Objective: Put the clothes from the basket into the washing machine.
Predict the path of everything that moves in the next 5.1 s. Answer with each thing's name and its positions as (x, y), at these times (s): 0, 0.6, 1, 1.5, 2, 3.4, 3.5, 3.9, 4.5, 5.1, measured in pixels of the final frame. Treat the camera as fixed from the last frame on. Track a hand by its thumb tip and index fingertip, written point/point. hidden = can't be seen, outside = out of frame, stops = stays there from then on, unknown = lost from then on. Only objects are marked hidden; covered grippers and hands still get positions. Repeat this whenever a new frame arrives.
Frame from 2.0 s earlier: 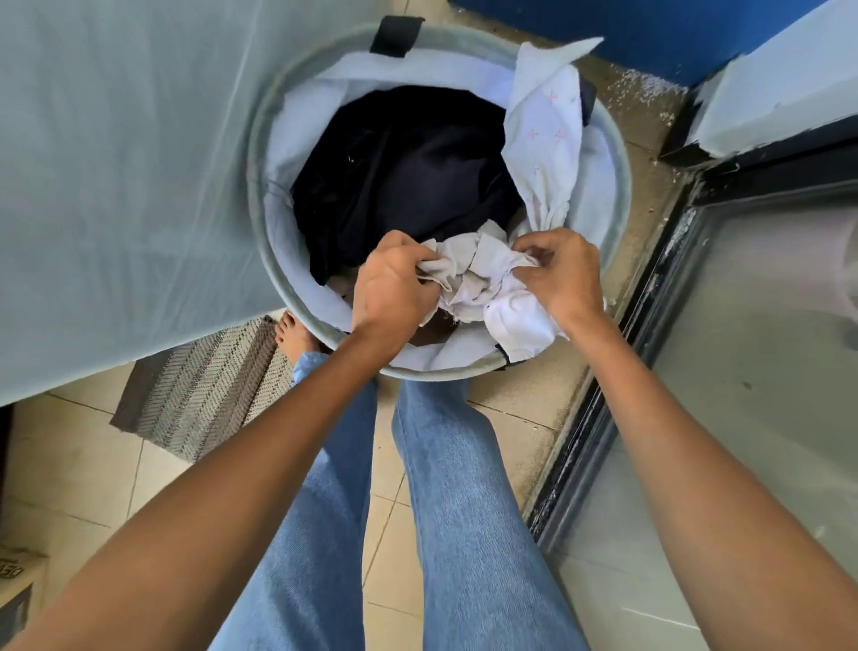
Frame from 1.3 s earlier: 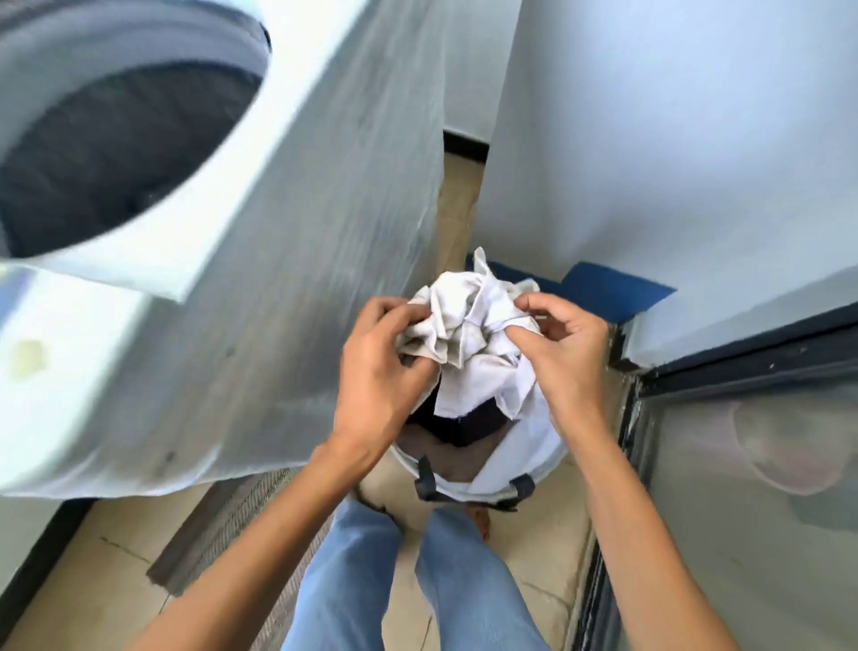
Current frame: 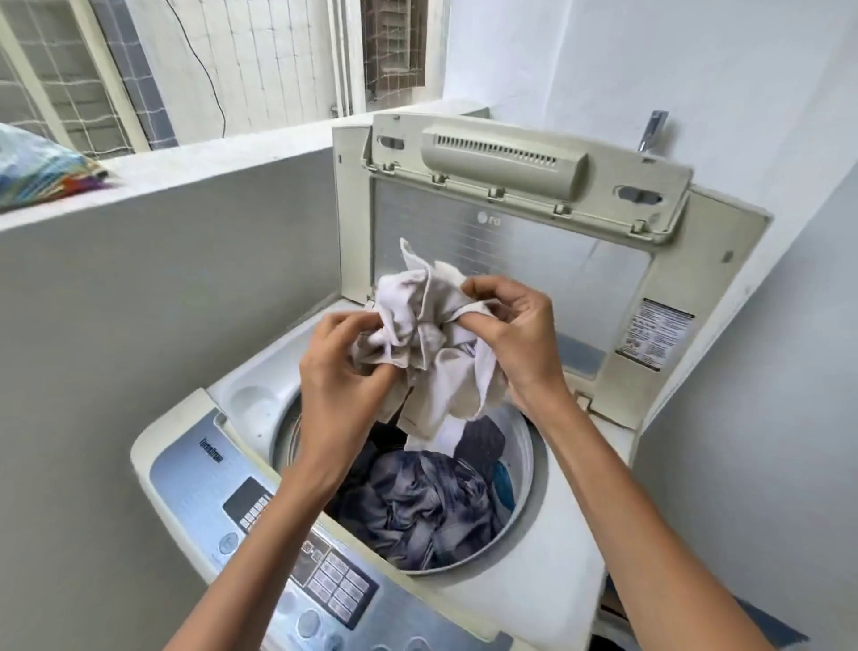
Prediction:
white cloth: (429, 346) (413, 499) stops
black garment: outside outside outside outside outside outside outside outside (688, 575) (547, 410)
left hand: (394, 356)/(394, 318) (396, 430)/(399, 374) (463, 442)/(459, 384) (676, 553)/(686, 478) outside outside outside outside (724, 625)/(741, 590) (564, 448)/(579, 397)
right hand: (453, 313)/(456, 291) (412, 440)/(416, 393) (459, 441)/(466, 394) (680, 569)/(676, 503) outside outside outside outside (753, 620)/(773, 589) (592, 437)/(608, 402)

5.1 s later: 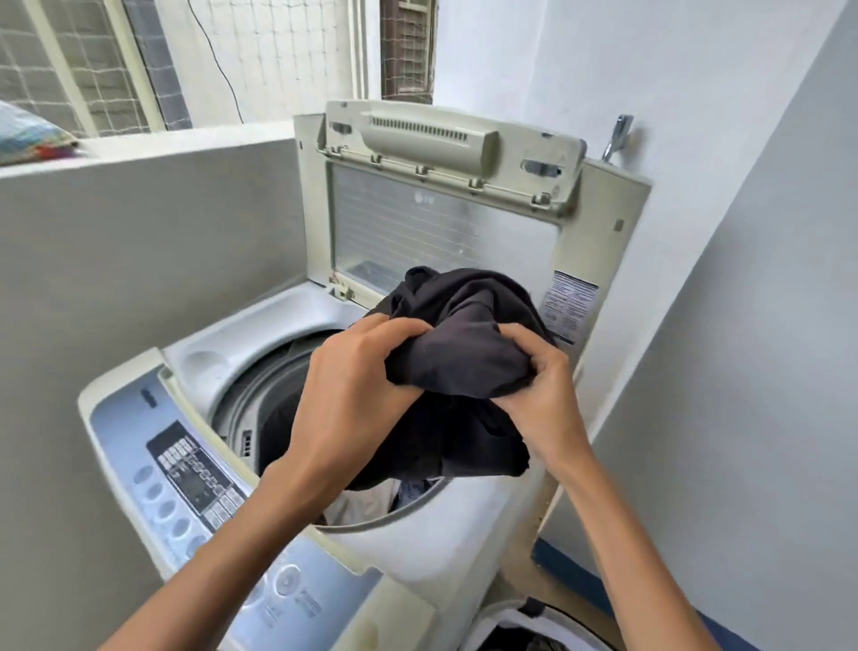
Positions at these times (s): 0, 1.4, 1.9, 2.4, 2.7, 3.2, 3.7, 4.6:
black garment: (459, 373) (348, 465) (348, 465) hidden hidden hidden hidden hidden
left hand: (416, 376)/(437, 332) (497, 454)/(498, 406) (600, 626)/(605, 556) outside outside outside outside outside
right hand: (464, 379)/(468, 340) (501, 439)/(509, 414) (633, 627)/(633, 592) outside outside outside outside outside

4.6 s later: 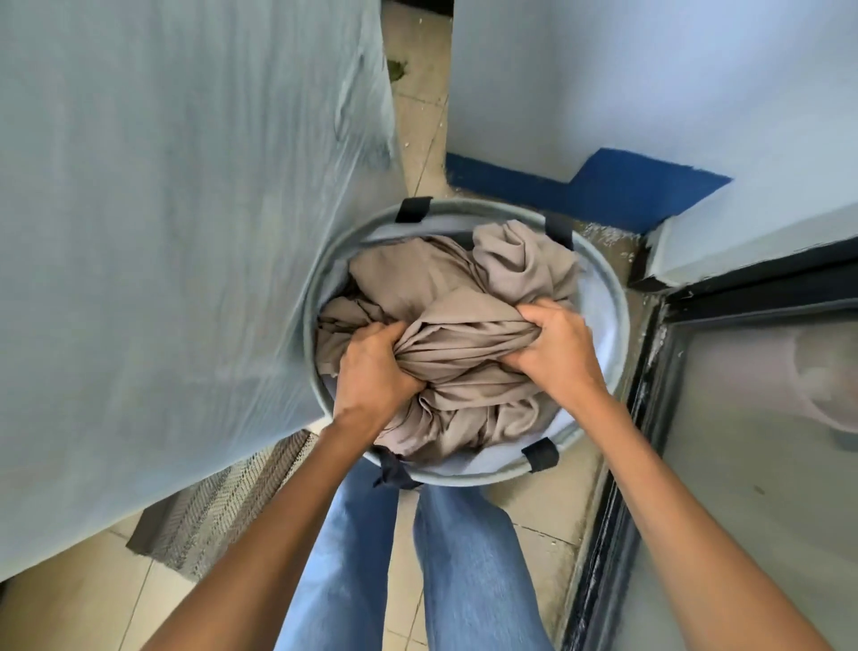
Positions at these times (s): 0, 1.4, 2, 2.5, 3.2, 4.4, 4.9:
large taupe cloth: (453, 342) hidden hidden outside outside stops

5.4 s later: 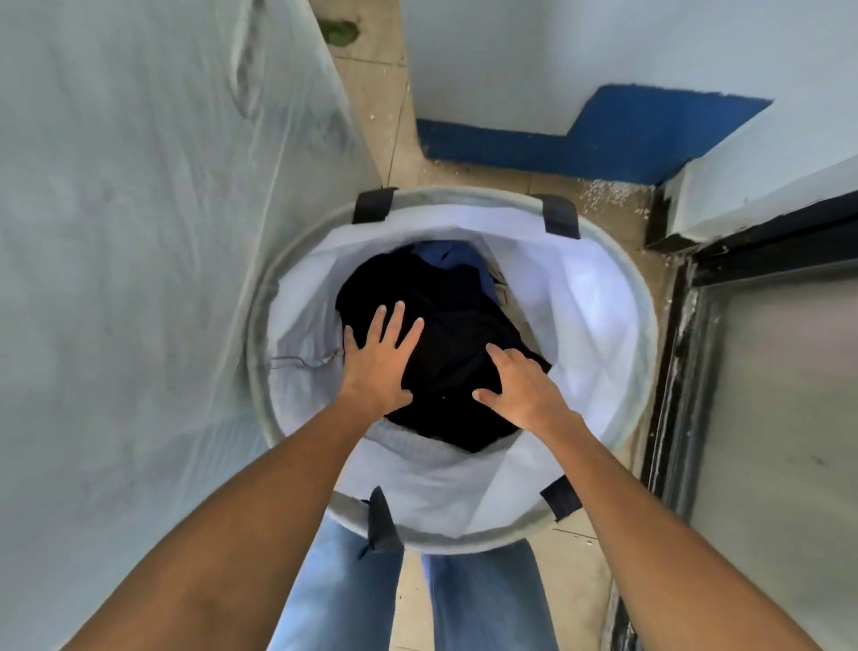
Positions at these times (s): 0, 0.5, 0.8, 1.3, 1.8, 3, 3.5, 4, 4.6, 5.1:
black garment with trailing end: (442, 356) (442, 356) (442, 356) (433, 352) (415, 372) hidden hidden hidden outside outside
left hand: (409, 391)/(417, 314) (413, 389)/(427, 305) (413, 372)/(424, 314) (400, 354)/(416, 336) (379, 332)/(405, 306) unknown
right hand: (473, 389)/(490, 336) (437, 415)/(468, 338) (460, 387)/(463, 330) (477, 379)/(454, 359) (501, 390)/(467, 339) unknown

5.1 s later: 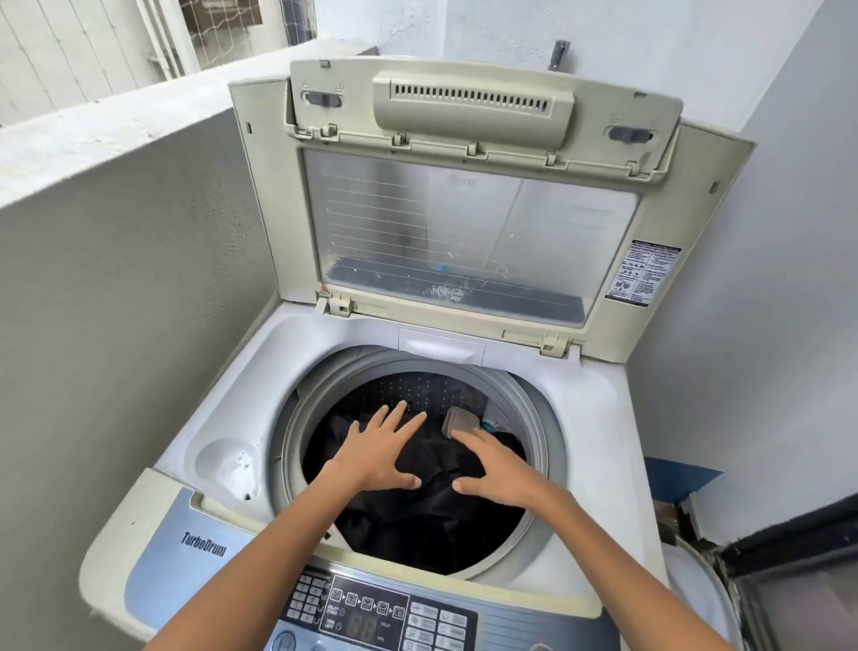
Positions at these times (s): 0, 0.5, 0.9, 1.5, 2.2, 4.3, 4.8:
bunch of blue and grey clothes: (559, 574) (559, 574) (559, 574) (559, 574) (559, 574) (690, 526) (575, 464)
left hand: (419, 481)/(424, 409) (570, 484)/(562, 405) (751, 537)/(735, 444) (695, 599)/(664, 551) (594, 633)/(560, 602) (675, 528)/(713, 539) unknown
right hand: (450, 481)/(452, 424) (568, 474)/(563, 406) (757, 522)/(740, 450) (744, 608)/(721, 561) (624, 627)/(616, 596) (842, 504)/(759, 485) unknown

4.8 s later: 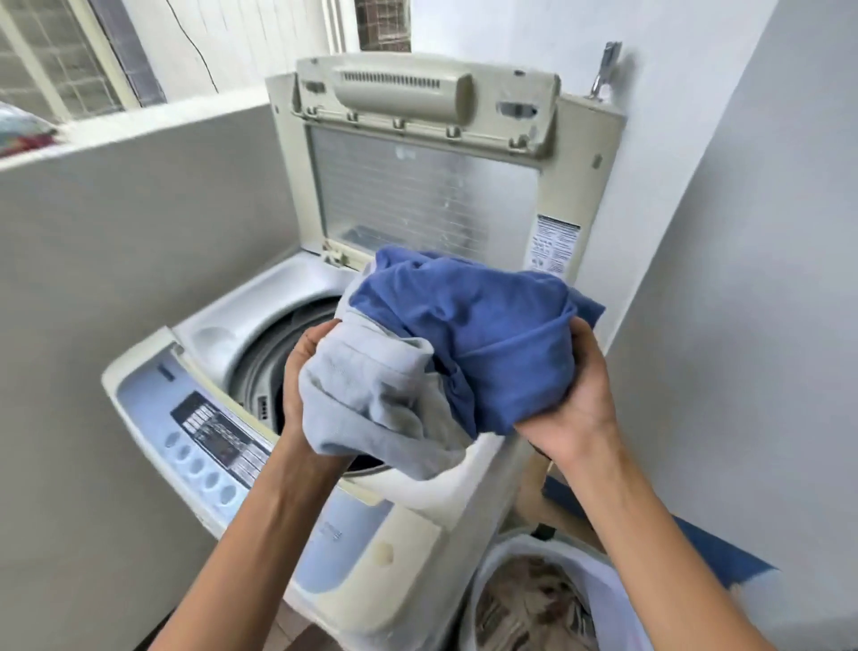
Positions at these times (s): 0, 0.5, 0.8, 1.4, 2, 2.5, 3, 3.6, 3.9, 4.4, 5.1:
bunch of blue and grey clothes: (466, 422) (350, 319) (367, 346) (392, 357) (392, 357) (392, 357) hidden hidden hidden hidden hidden
beige and brown striped cloth: (534, 607) (534, 607) (534, 607) (534, 607) (534, 607) (534, 607) (534, 607) (534, 607) (546, 628) (553, 627) (597, 628)

